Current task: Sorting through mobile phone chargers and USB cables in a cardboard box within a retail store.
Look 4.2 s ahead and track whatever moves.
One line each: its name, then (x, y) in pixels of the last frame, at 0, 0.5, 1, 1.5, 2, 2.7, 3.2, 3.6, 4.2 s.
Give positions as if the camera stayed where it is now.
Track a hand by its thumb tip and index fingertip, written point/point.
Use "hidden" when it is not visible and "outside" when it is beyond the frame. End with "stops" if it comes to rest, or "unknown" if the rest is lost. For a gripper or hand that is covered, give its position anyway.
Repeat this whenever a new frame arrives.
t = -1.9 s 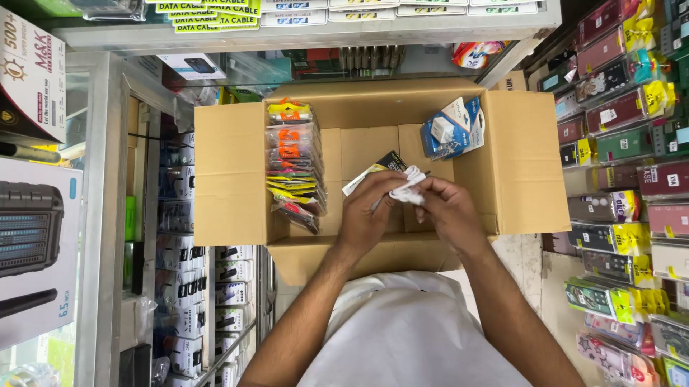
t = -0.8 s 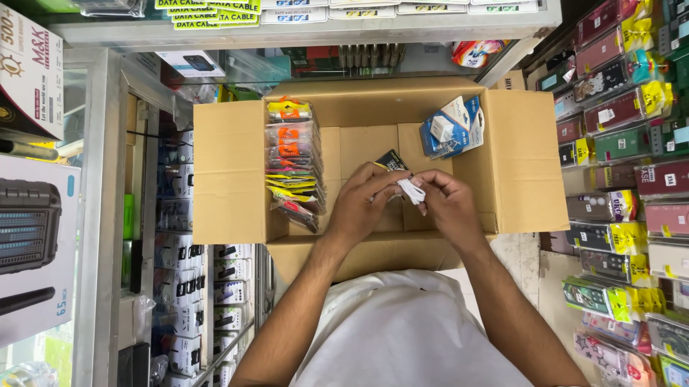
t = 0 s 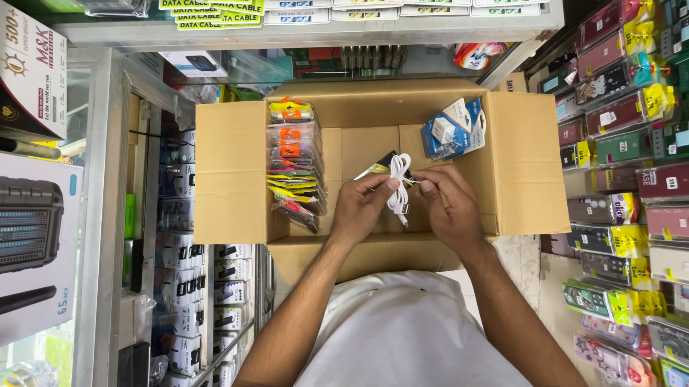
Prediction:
left hand: (395, 184)/(399, 181) (402, 188)/(406, 185) (400, 188)/(404, 188) (400, 186)/(401, 186) (403, 187)/(403, 177) (400, 192)/(406, 173) (394, 186)/(381, 177) (393, 188)/(376, 186) (394, 190)/(377, 186)
right hand: (422, 182)/(415, 173) (413, 187)/(415, 182) (415, 191)/(420, 179) (416, 187)/(419, 181) (416, 182)/(418, 175) (422, 184)/(417, 178) (412, 188)/(414, 180) (412, 187)/(407, 187) (411, 192)/(412, 185)

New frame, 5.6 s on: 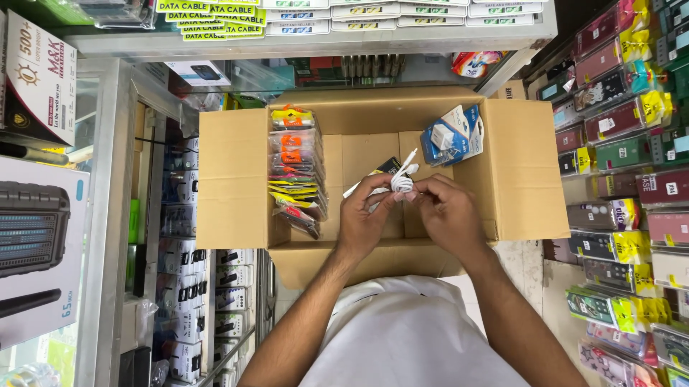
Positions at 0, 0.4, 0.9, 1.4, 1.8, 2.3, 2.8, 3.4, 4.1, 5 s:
coiled white USB cable: (403, 182) (399, 182) (396, 179) (400, 181) (400, 184) (406, 192) (411, 196) (406, 194) (404, 194) (455, 194)
clear charger packet with black and yellow header: (380, 173) (380, 173) (380, 173) (380, 173) (380, 173) (380, 173) (380, 173) (380, 173) (380, 173) (392, 187)
left hand: (398, 196)/(395, 179) (397, 196)/(393, 178) (393, 194)/(387, 173) (396, 195)/(391, 177) (395, 196)/(392, 179) (400, 204)/(399, 184) (405, 211)/(405, 190) (400, 208)/(399, 188) (399, 205)/(398, 187) (377, 201)/(355, 192)
right hand: (414, 193)/(411, 191) (412, 194)/(406, 199) (410, 195)/(408, 188) (412, 193)/(411, 191) (422, 191)/(415, 192) (433, 175)/(430, 167) (432, 171)/(430, 166) (425, 182)/(428, 171) (411, 201)/(419, 187) (465, 187)/(458, 187)

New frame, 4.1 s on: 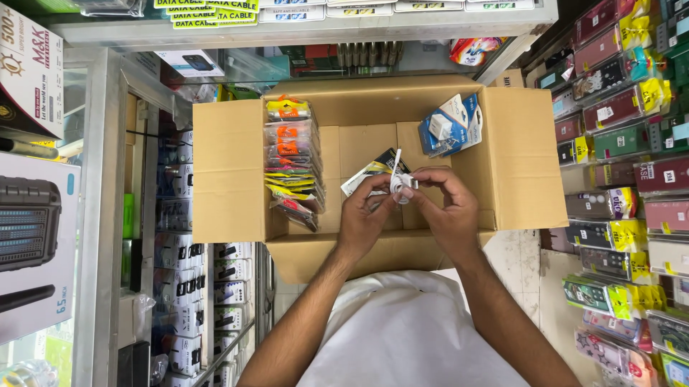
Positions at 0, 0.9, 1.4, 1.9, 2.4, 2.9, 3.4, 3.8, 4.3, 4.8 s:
coiled white USB cable: (401, 186) (453, 186) (452, 187) (441, 181) (434, 184) (410, 201) (415, 210) (414, 206) (407, 211) (413, 214)
white wall charger adapter: hidden hidden hidden hidden (362, 181) (360, 194) (362, 191) (370, 194) (377, 195) (381, 197)
clear charger packet with black and yellow header: (372, 172) (388, 179) (385, 175) (393, 180) (366, 201) stops
left hand: (396, 197)/(395, 179) (374, 194)/(352, 185) (383, 200)/(363, 195) (387, 199)/(362, 184) (371, 200)/(354, 169) (359, 207)/(349, 176) (361, 205)/(354, 174) (365, 207)/(364, 178) (372, 207)/(374, 181) (370, 210)/(387, 185)
right hand: (408, 193)/(416, 178) (462, 178)/(456, 178) (460, 183)/(452, 184) (449, 178)/(443, 174) (432, 185)/(428, 174) (407, 206)/(406, 195) (403, 218)/(406, 203) (408, 216)/(407, 205) (404, 220)/(405, 206) (408, 220)/(411, 209)

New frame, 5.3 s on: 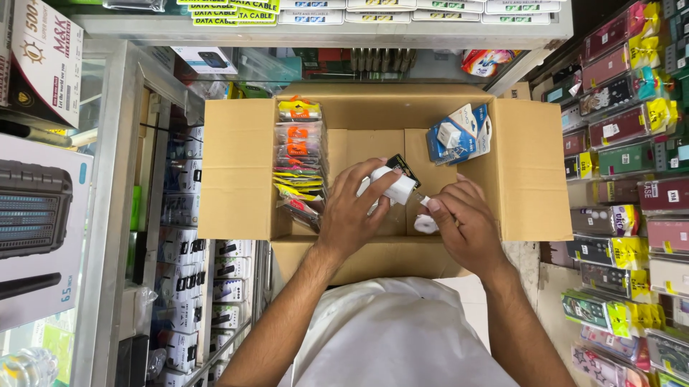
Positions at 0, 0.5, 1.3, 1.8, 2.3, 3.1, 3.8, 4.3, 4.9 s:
coiled white USB cable: (426, 218) (428, 232) (428, 238) (429, 240) (424, 234) (413, 212) (424, 200) (441, 190) (447, 183)
white wall charger adapter: (395, 185) (400, 187) (406, 190) (407, 183) (401, 182) (394, 175) (401, 172) stops
left hand: (384, 197)/(396, 171) (388, 200)/(404, 175) (391, 203)/(413, 182) (391, 202)/(418, 177) (396, 182)/(385, 154) (385, 181)/(378, 144) (385, 183)/(384, 151) stops
right hand: (430, 201)/(429, 211) (437, 198)/(424, 218) (433, 198)/(419, 218) (435, 197)/(415, 203) (426, 198)/(417, 212) (426, 195)/(413, 202) (431, 189)/(420, 194) (429, 193)/(426, 187) (430, 191)/(432, 179)

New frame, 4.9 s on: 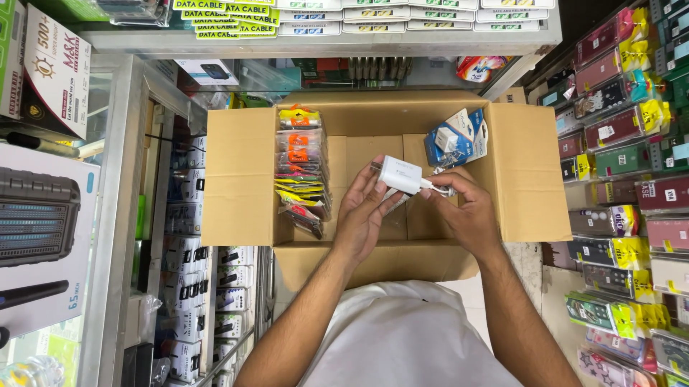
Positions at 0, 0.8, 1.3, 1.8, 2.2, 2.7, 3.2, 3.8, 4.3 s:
coiled white USB cable: (441, 186) (460, 167) (455, 156) (451, 159) (450, 165) (443, 166) (453, 163) (458, 175) (455, 184)
white wall charger adapter: (401, 175) (405, 177) (410, 180) (410, 182) (394, 173) (390, 173) stops
left hand: (380, 184)/(381, 157) (388, 191)/(384, 160) (395, 195)/(389, 162) (396, 196)/(392, 165) (377, 186)/(373, 155) (374, 186)/(373, 155) (368, 184)/(365, 155) (374, 185)/(367, 154) (368, 179)/(367, 162)
right hand: (426, 195)/(427, 183) (432, 190)/(432, 176) (414, 193)/(430, 170) (420, 181)/(431, 175) (444, 183)/(452, 157) (467, 159)/(445, 162) (464, 168)/(458, 157) (461, 183)/(459, 170) (469, 194)/(461, 181)

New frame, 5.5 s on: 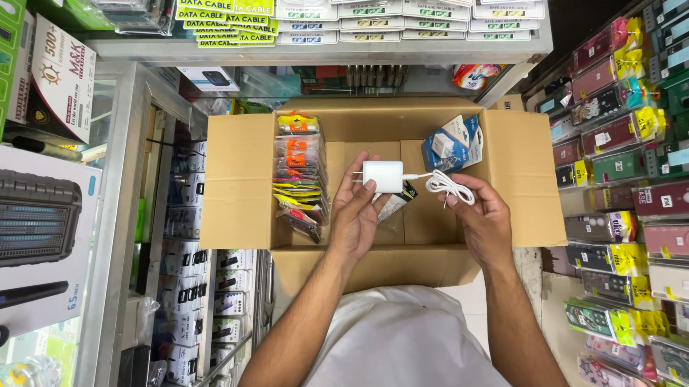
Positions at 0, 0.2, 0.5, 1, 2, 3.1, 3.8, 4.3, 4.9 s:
coiled white USB cable: (447, 186) (448, 184) (451, 183) (452, 176) (463, 174) (451, 184) (428, 205) (429, 209) (416, 216)
white wall charger adapter: (382, 176) (383, 176) (386, 178) (391, 174) (390, 181) (399, 193) (399, 193) (394, 185) (393, 183)
left hand: (370, 183)/(364, 153) (374, 185)/(365, 152) (378, 189)/(366, 154) (385, 191)/(383, 167) (387, 201)/(374, 163) (385, 190)/(387, 183) (383, 186)/(384, 182) (394, 197)/(392, 173) (376, 187)/(397, 171)
right hand: (452, 200)/(454, 178) (455, 195)/(455, 176) (463, 189)/(457, 176) (464, 185)/(460, 169) (476, 177)/(468, 171) (471, 166)/(454, 181) (417, 206)/(417, 197) (415, 206)/(413, 198) (400, 206)/(406, 206)

